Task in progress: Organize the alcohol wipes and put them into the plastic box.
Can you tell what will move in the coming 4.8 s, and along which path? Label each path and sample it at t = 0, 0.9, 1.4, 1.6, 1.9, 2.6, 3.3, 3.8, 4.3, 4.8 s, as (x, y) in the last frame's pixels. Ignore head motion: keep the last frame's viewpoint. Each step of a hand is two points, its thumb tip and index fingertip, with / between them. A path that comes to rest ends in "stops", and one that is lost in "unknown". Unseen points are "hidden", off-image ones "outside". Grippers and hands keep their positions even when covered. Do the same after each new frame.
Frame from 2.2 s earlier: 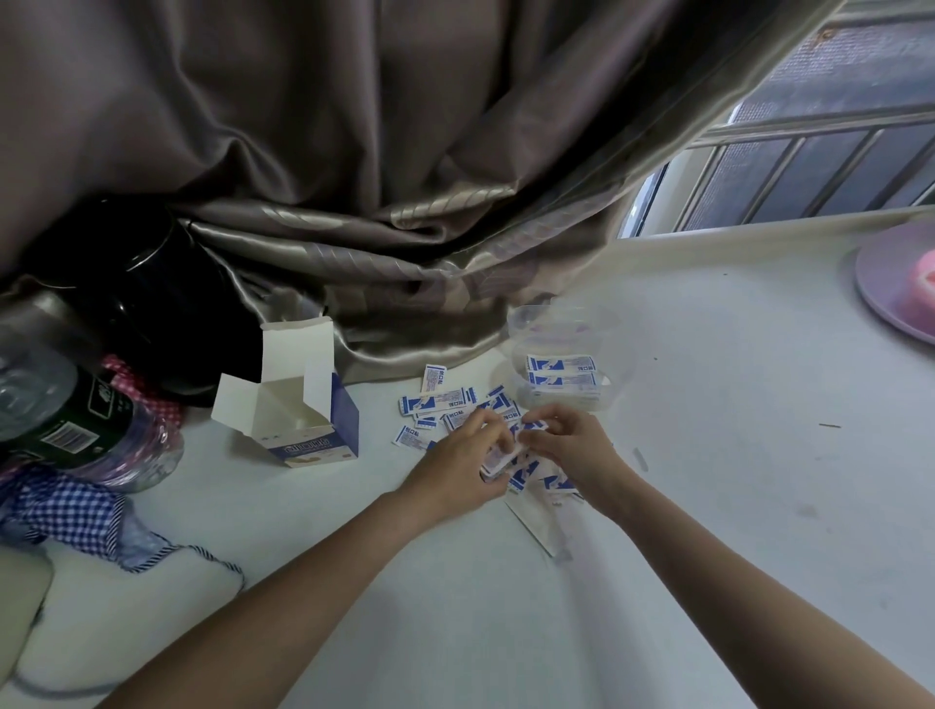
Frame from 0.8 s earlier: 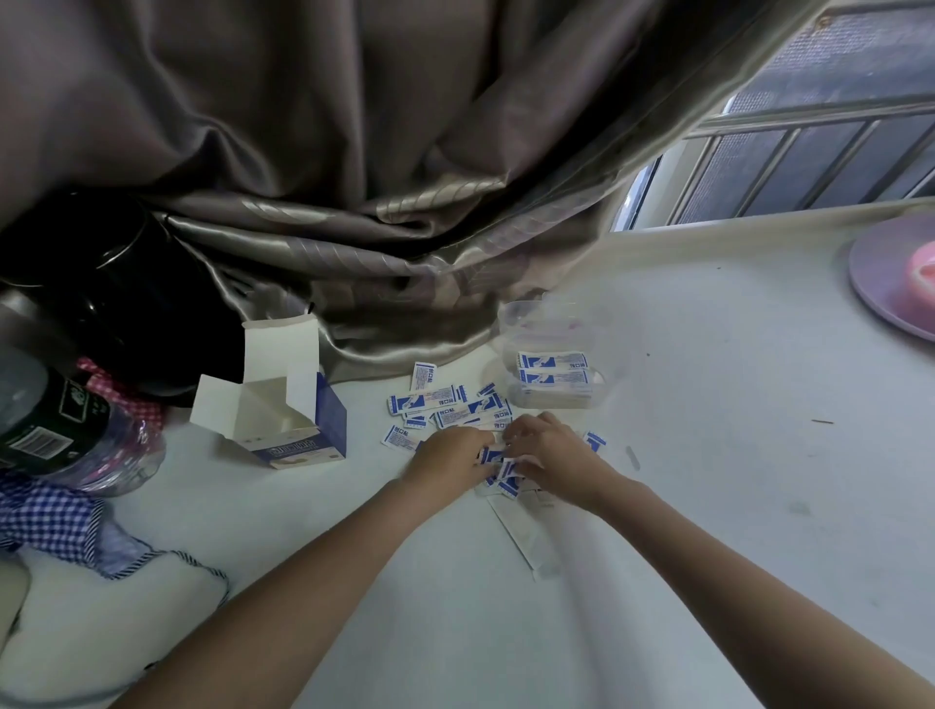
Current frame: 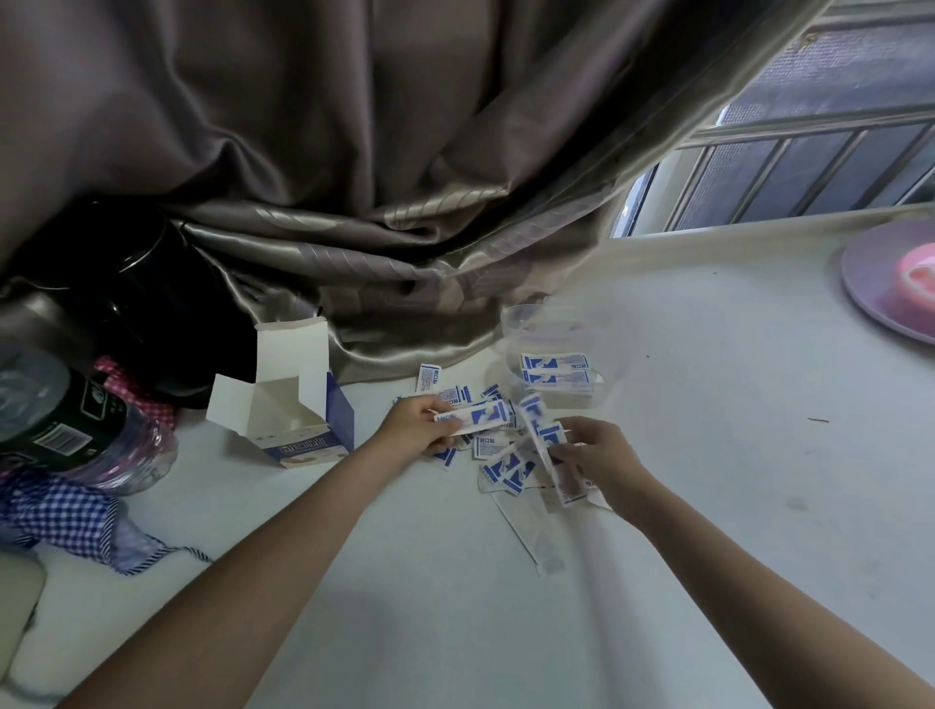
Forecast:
stack of blue and white alcohol wipes: (552, 446) (512, 442) (543, 442) (540, 464) (506, 445) (515, 456) (552, 360) (558, 364) stops
left hand: (459, 423)/(455, 416) (505, 463)/(496, 461) (519, 473)/(510, 450) (516, 466)/(506, 464) (487, 451)/(497, 436) (502, 458)/(497, 451) (517, 350)/(514, 336) (526, 355)/(527, 349) (537, 426)/(541, 405) (540, 516)/(543, 469)
right hand: (554, 449)/(543, 433) (550, 487)/(529, 476) (561, 435)/(545, 418) (552, 453)/(542, 441) (537, 455)/(524, 435) (539, 456)/(534, 449) (593, 343)/(588, 332) (599, 366)/(593, 359) (593, 457)/(586, 451) (584, 493)/(576, 464)

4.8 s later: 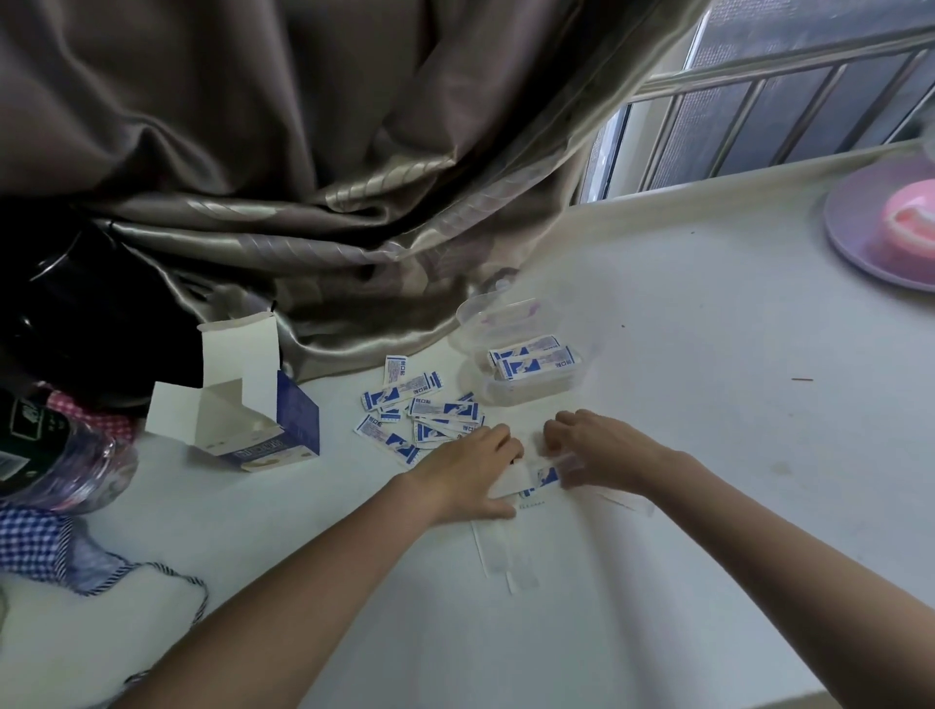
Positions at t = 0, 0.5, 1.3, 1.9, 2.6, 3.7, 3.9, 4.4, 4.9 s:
stack of blue and white alcohol wipes: (552, 471) (526, 420) (494, 449) (525, 458) (550, 483) (510, 477) (520, 455) (553, 437) (567, 436)
left hand: (514, 502)/(517, 453) (478, 406)/(483, 438) (466, 434)/(468, 435) (511, 463)/(510, 464) (479, 518)/(494, 496) (485, 476)/(480, 462) (501, 458)/(503, 423) (499, 452)/(515, 425) (496, 457)/(479, 463)
right hand: (559, 475)/(551, 444) (530, 416)/(527, 419) (494, 456)/(509, 488) (526, 461)/(531, 455) (563, 483)/(563, 480) (508, 468)/(526, 485) (527, 454)/(528, 447) (575, 423)/(564, 413) (567, 426)/(561, 427)

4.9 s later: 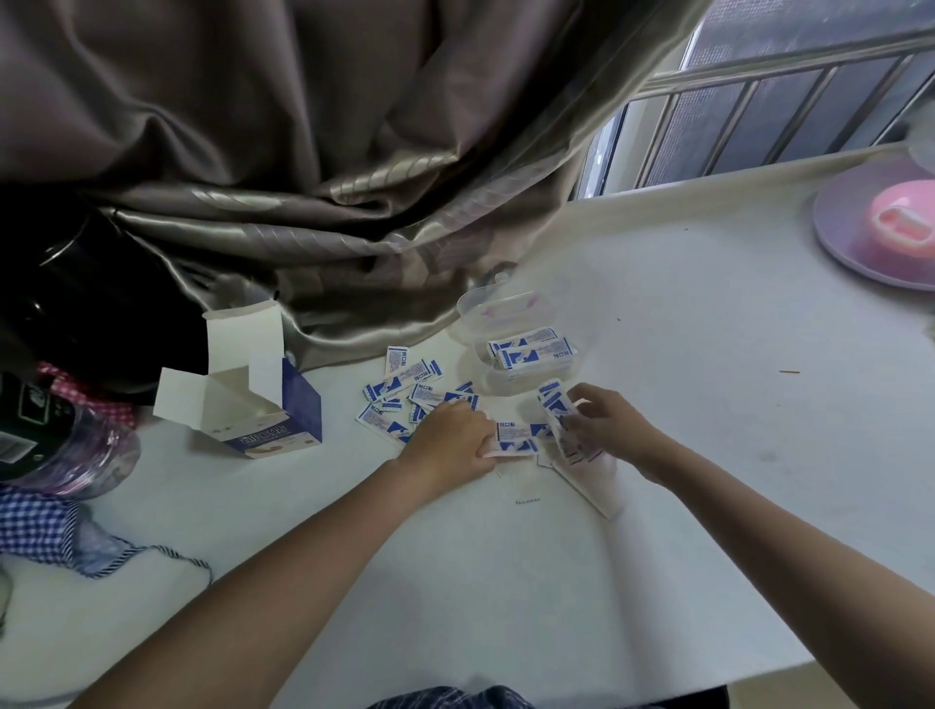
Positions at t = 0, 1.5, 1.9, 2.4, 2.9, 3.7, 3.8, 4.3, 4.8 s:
stack of blue and white alcohol wipes: (564, 424) (524, 433) (525, 324) (523, 331) (526, 337) stops
stack of blue and white alcohol wipes: hidden hidden (542, 419) (542, 419) (542, 419) (533, 413) (539, 409) (539, 437) (548, 440)
left hand: (496, 444)/(479, 449) (499, 430)/(499, 426) (485, 325)/(479, 318) (489, 323)/(491, 323) (485, 329)/(488, 304) (484, 441)/(496, 415) (484, 439)/(495, 424) (494, 441)/(496, 434) (521, 413)/(524, 408)
right hand: (564, 415)/(558, 416) (550, 438)/(551, 438) (556, 319)/(566, 306) (559, 311)/(560, 317) (557, 326)/(555, 316) (549, 417)/(544, 414) (551, 418)/(558, 426) (558, 437)/(563, 436) (547, 442)/(576, 446)

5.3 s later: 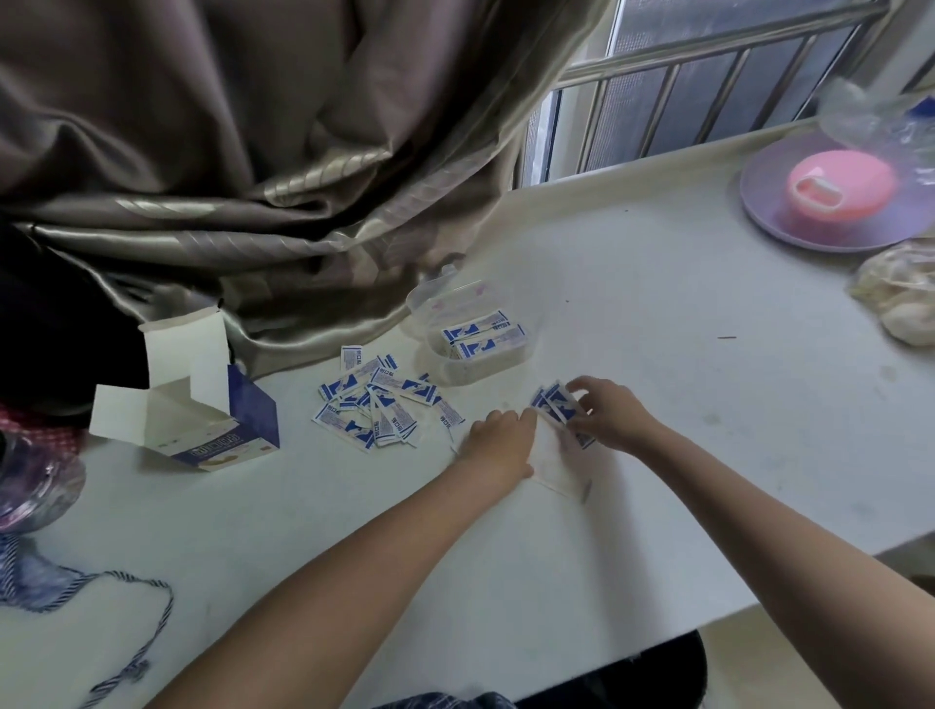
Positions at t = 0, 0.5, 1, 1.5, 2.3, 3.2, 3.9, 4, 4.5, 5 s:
stack of blue and white alcohol wipes: (562, 414) (552, 412) (524, 398) (459, 401) (475, 364) (453, 385) (421, 446) (423, 459) (444, 449) (443, 439)
left hand: (528, 459)/(525, 418) (514, 452)/(514, 416) (466, 427)/(450, 429) (442, 412)/(431, 402) (414, 412)/(418, 399) (414, 418)/(440, 404) (429, 462)/(416, 437) (434, 464)/(420, 449) (444, 472)/(431, 444) (426, 445)/(426, 442)
right hand: (572, 422)/(560, 395) (563, 424)/(553, 413) (523, 395)/(506, 400) (454, 410)/(463, 408) (472, 364)/(481, 349) (451, 391)/(433, 379) (438, 439)/(434, 436) (449, 472)/(448, 463) (460, 431)/(453, 422) (462, 428)/(464, 427)

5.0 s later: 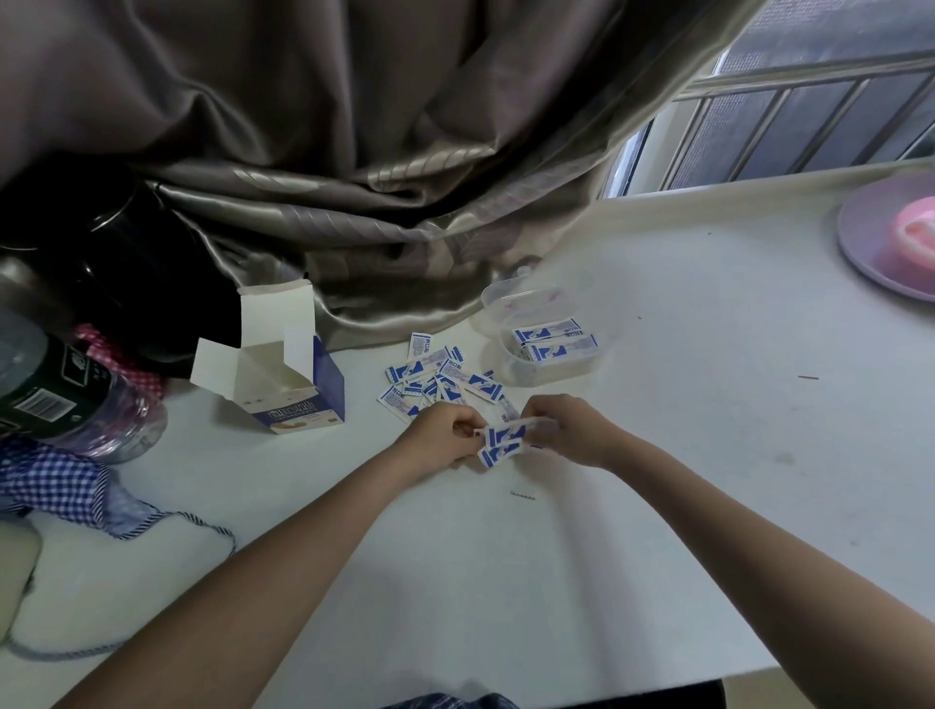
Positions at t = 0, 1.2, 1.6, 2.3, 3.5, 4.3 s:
stack of blue and white alcohol wipes: (507, 437) (511, 438) (510, 426) (499, 433) (509, 443) (554, 325)
left hand: (489, 441)/(491, 437) (504, 441)/(508, 440) (496, 431)/(489, 431) (498, 443)/(497, 439) (485, 447)/(476, 437) (517, 322)/(516, 323)
right hand: (526, 429)/(528, 429) (526, 430)/(535, 423) (534, 413)/(539, 416) (514, 425)/(501, 414) (537, 434)/(538, 433) (591, 310)/(583, 302)

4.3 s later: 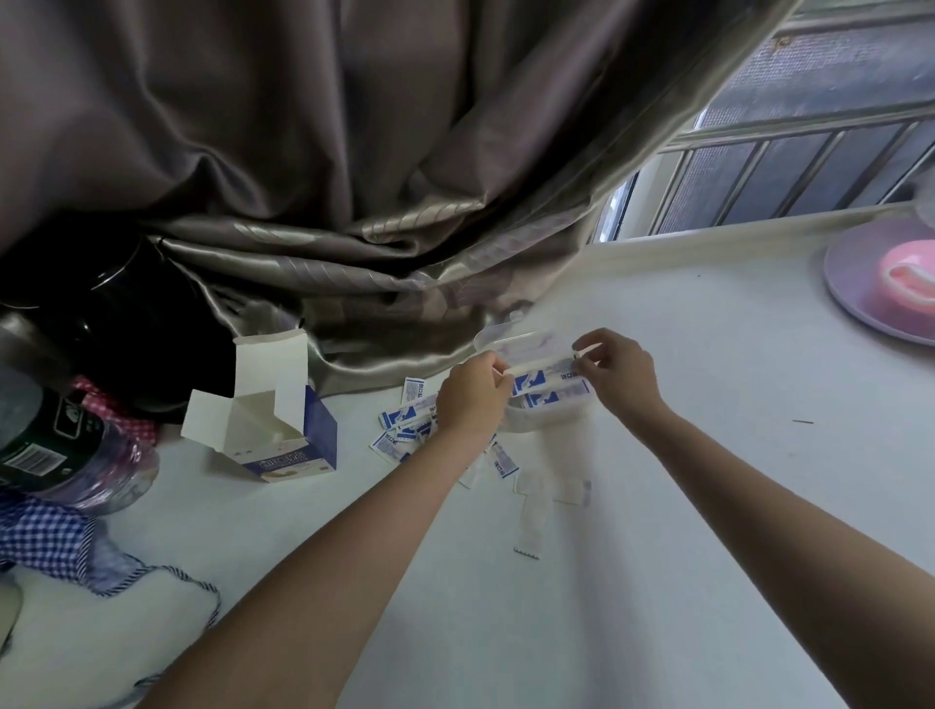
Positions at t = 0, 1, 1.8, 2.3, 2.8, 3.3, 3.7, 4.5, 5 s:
stack of blue and white alcohol wipes: (555, 488) (538, 488) (523, 470) (526, 471) (491, 455) (486, 473) (490, 481) (460, 449) (475, 438)
left hand: (506, 371)/(506, 372) (515, 512)/(525, 500) (484, 531)/(490, 508) (475, 520)/(477, 516) (448, 462)/(435, 459) (418, 449)/(425, 437) (443, 433)/(486, 403) (459, 467)/(448, 456) (434, 459)/(430, 462)
right hand: (580, 358)/(572, 350) (547, 488)/(541, 468) (527, 472)/(528, 475) (527, 484)/(528, 483) (498, 469)/(500, 474) (499, 478)/(493, 461) (506, 478)/(501, 464) (461, 445)/(465, 469) (478, 439)/(470, 420)

